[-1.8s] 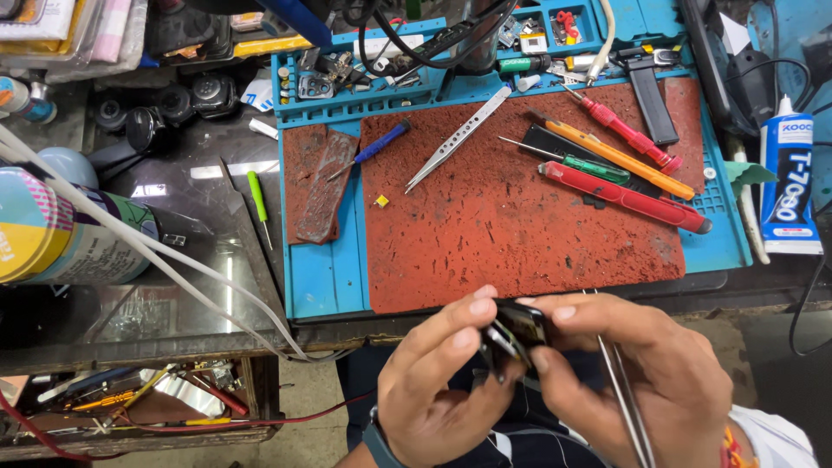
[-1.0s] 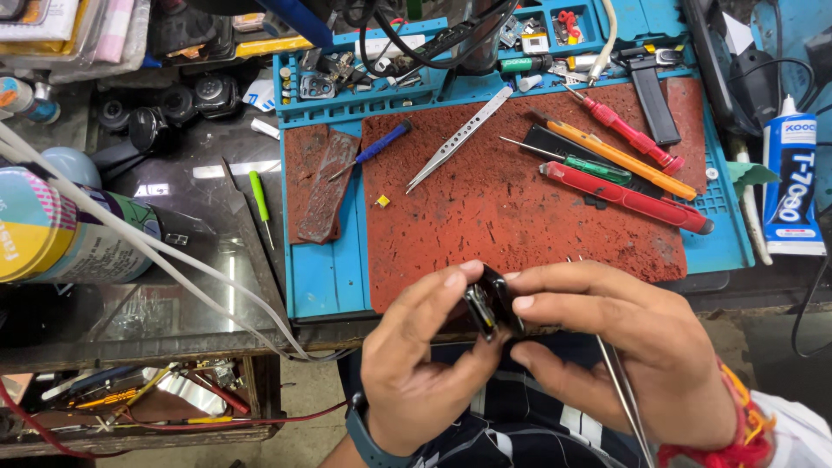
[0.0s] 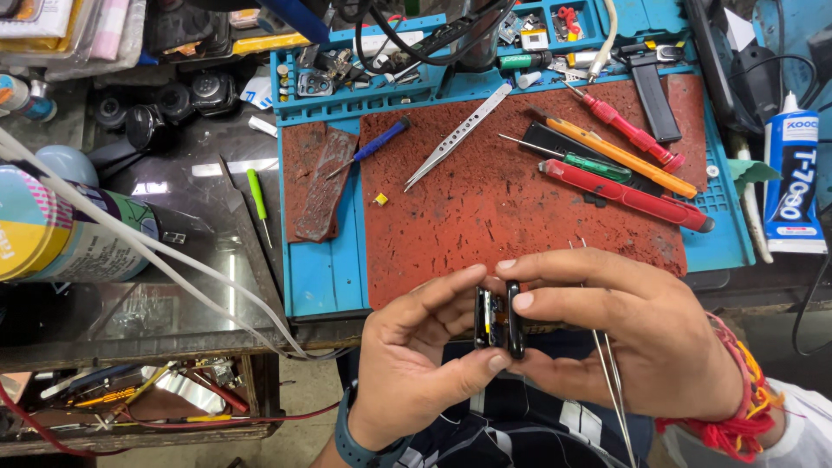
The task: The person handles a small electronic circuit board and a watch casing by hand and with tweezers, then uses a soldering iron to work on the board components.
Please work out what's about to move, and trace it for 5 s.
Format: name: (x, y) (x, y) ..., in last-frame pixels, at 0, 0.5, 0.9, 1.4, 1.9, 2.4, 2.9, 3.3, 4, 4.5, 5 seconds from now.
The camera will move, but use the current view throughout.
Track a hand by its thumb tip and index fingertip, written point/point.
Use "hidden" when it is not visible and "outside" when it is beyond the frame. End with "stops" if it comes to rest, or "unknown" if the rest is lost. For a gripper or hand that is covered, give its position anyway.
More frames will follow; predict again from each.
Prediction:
black smartwatch casing with screen: (515, 320) (504, 347) (499, 355) (508, 379) (507, 385) (519, 355) (532, 323) (539, 322) (537, 325) (540, 280) (535, 254)
blue circuit board with black watch back: (485, 319) (474, 324) (468, 332) (473, 354) (479, 360) (489, 350) (499, 339) (512, 341) (505, 312) (515, 277) (514, 257)
plain steel tweezers: (606, 358) (597, 361) (587, 364) (603, 367) (605, 377) (611, 361) (643, 348) (654, 349) (631, 343) (616, 306) (589, 299)
left hand: (496, 359)/(481, 268) (481, 365)/(492, 282) (474, 369)/(501, 292) (465, 394)/(518, 328) (465, 392)/(514, 323) (473, 362)/(517, 312) (482, 340)/(528, 305) (489, 339)/(539, 312) (496, 331)/(531, 274) (526, 323)/(524, 237) (524, 294)/(522, 217)
right hand: (520, 360)/(523, 293) (507, 392)/(501, 315) (493, 405)/(492, 306) (511, 413)/(495, 321) (511, 413)/(514, 352) (533, 411)/(514, 313) (547, 381)/(522, 287) (560, 371)/(524, 285) (542, 366)/(539, 277) (549, 293)/(540, 240) (535, 271)/(533, 223)

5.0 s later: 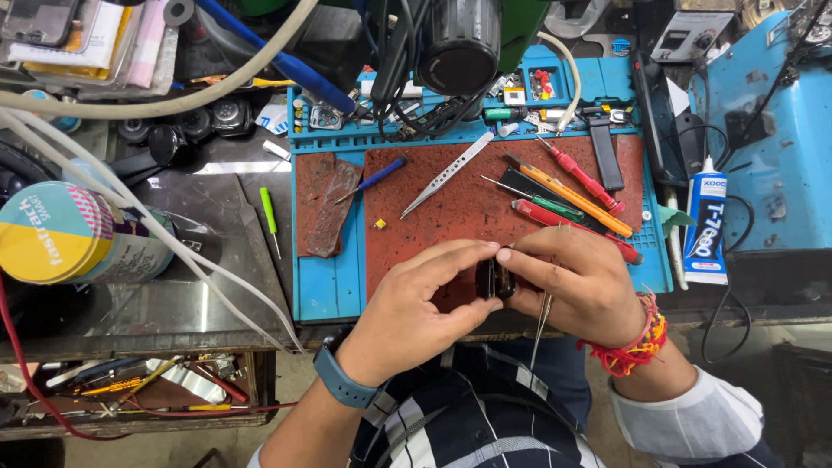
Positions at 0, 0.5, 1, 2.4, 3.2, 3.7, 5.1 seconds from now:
black smartwatch casing with screen: (503, 277) (510, 275) (510, 278) (474, 259) (497, 253) (504, 254) (512, 257)
blue circuit board with black watch back: (486, 279) (489, 281) (491, 282) (447, 271) (477, 274) (492, 280) hidden
plain steel tweezers: (543, 316) (550, 305) (555, 300) (579, 301) (591, 304) (566, 309) (549, 309)
left hand: (493, 310)/(494, 248) (497, 313)/(495, 248) (507, 317)/(496, 248) (463, 304)/(444, 237) (492, 292)/(473, 249) (491, 292)/(489, 255) (492, 297)/(495, 256)
right hand: (503, 290)/(503, 254) (508, 288)/(511, 250) (509, 289)/(509, 254) (524, 265)/(546, 239) (541, 253)/(551, 235) (517, 280)/(518, 258) (511, 280)/(507, 267)

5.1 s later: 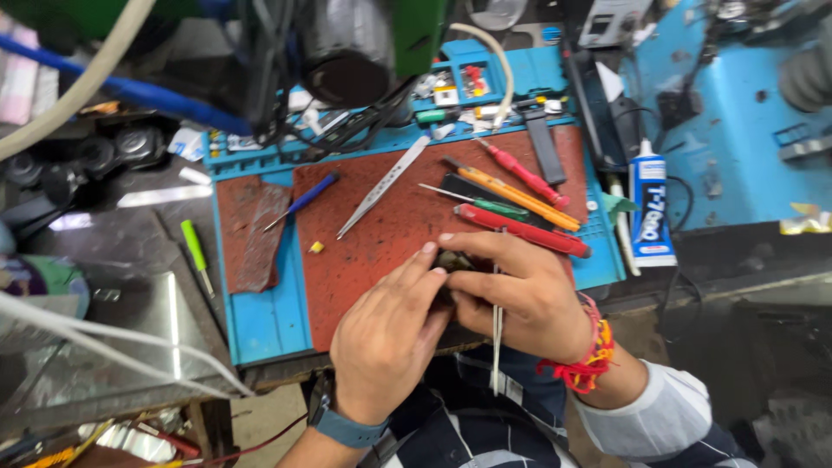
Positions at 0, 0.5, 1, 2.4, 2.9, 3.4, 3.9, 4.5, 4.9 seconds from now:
black smartwatch casing with screen: (456, 264) (456, 263) (459, 264) (464, 267) (460, 264) (463, 263) (462, 245) stops
blue circuit board with black watch back: hidden hidden hidden hidden (452, 296) (449, 297) (430, 289) stops
plain steel tweezers: (498, 315) (500, 314) (503, 318) (505, 316) (514, 316) (533, 307) (524, 296) (505, 304) (494, 310)
left hand: (442, 307)/(437, 266) (443, 304)/(436, 265) (446, 311)/(439, 268) (452, 306)/(442, 269) (450, 305)/(442, 268) (458, 302)/(440, 271) (459, 310)/(420, 263) (459, 314)/(420, 263) (458, 316)/(421, 266)
right hand: (458, 288)/(450, 275) (459, 288)/(452, 273) (461, 288)/(458, 277) (465, 290)/(463, 276) (472, 286)/(465, 272) (479, 264)/(479, 243) (483, 248)/(487, 233) (462, 274)/(485, 221) (460, 282)/(465, 250)

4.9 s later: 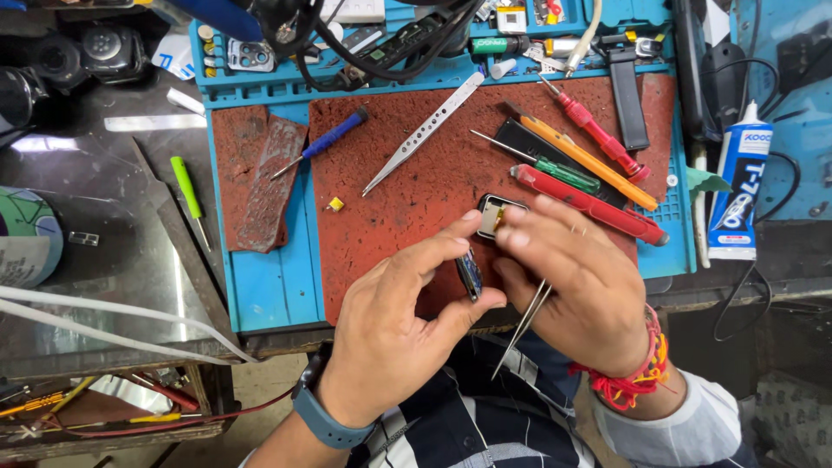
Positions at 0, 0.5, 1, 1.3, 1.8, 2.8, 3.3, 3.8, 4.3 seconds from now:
blue circuit board with black watch back: (468, 274) (466, 275) (470, 283) (469, 282) (470, 280) (476, 281) (487, 288) (486, 284) (494, 298)
plain steel tweezers: (537, 300) (534, 281) (532, 288) (531, 291) (532, 292) (532, 304) (571, 314) (685, 291) (673, 298)
left hand: (494, 304)/(458, 243) (489, 315)/(451, 243) (488, 326)/(453, 251) (487, 323)/(454, 246) (488, 325)/(455, 247) (499, 329)/(466, 244) (507, 330)/(485, 253) (513, 325)/(489, 244) (515, 332)/(500, 252)
right hand: (495, 261)/(513, 229) (491, 258)/(524, 196) (499, 257)/(508, 238) (498, 262)/(511, 243) (496, 262)/(512, 242) (494, 271)/(503, 244) (523, 268)/(543, 242) (644, 264)/(630, 260) (690, 257)/(628, 270)

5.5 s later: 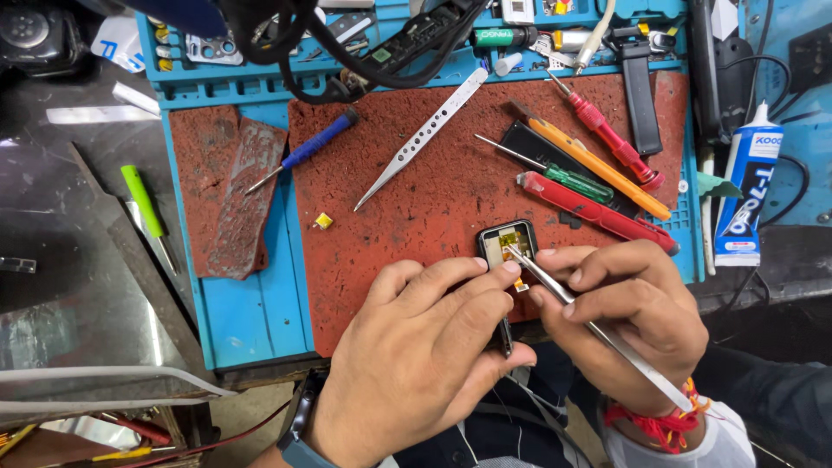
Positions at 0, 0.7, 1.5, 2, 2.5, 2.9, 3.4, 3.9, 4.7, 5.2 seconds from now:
blue circuit board with black watch back: (504, 334) (507, 336) (504, 328) (486, 310) (496, 319) (494, 318) (476, 300) (474, 306) (491, 324) (493, 324)
plain steel tweezers: (599, 328) (599, 329) (593, 327) (713, 343) (585, 311) (549, 303) (601, 317) (577, 321) (535, 286) (538, 293)
left hand: (526, 362)/(508, 291) (531, 363)/(509, 290) (529, 360)/(507, 280) (520, 355)/(474, 277) (523, 353)/(504, 279) (520, 353)/(494, 274) (498, 341)/(473, 268) (488, 347)/(469, 285) (484, 331)/(497, 293) (487, 332)/(497, 295)
right hand: (537, 293)/(576, 307) (536, 290)/(576, 303) (538, 286)/(573, 303) (697, 302)/(729, 299) (540, 288)/(549, 244) (513, 290)/(516, 238) (550, 280)/(562, 249) (528, 306)/(523, 283) (501, 289)/(500, 267) (504, 293)/(498, 269)

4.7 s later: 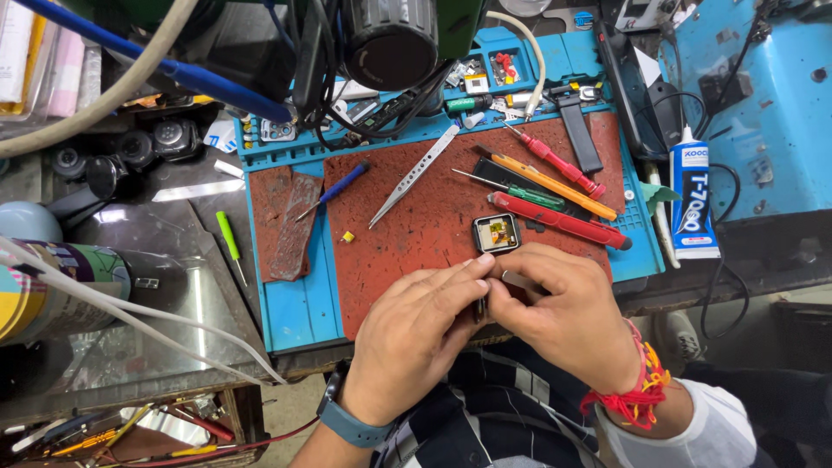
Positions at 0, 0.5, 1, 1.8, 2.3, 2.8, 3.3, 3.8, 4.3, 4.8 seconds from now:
blue circuit board with black watch back: (481, 308) (482, 308) (481, 307) (482, 297) (490, 286) (487, 286) (472, 296) (476, 309) (474, 302) (477, 301)
plain steel tweezers: (520, 282) (522, 287) (520, 286) (543, 305) (553, 299) (552, 294) (548, 328) (536, 294) (542, 297) (538, 301)
right hand: (492, 287)/(490, 269) (495, 289)/(488, 270) (494, 290)/(487, 271) (494, 312)/(491, 281) (511, 293)/(503, 270) (511, 290)/(509, 262) (494, 315)/(504, 276) (495, 292)/(500, 252) (500, 298)/(503, 262) (491, 331)/(503, 270)

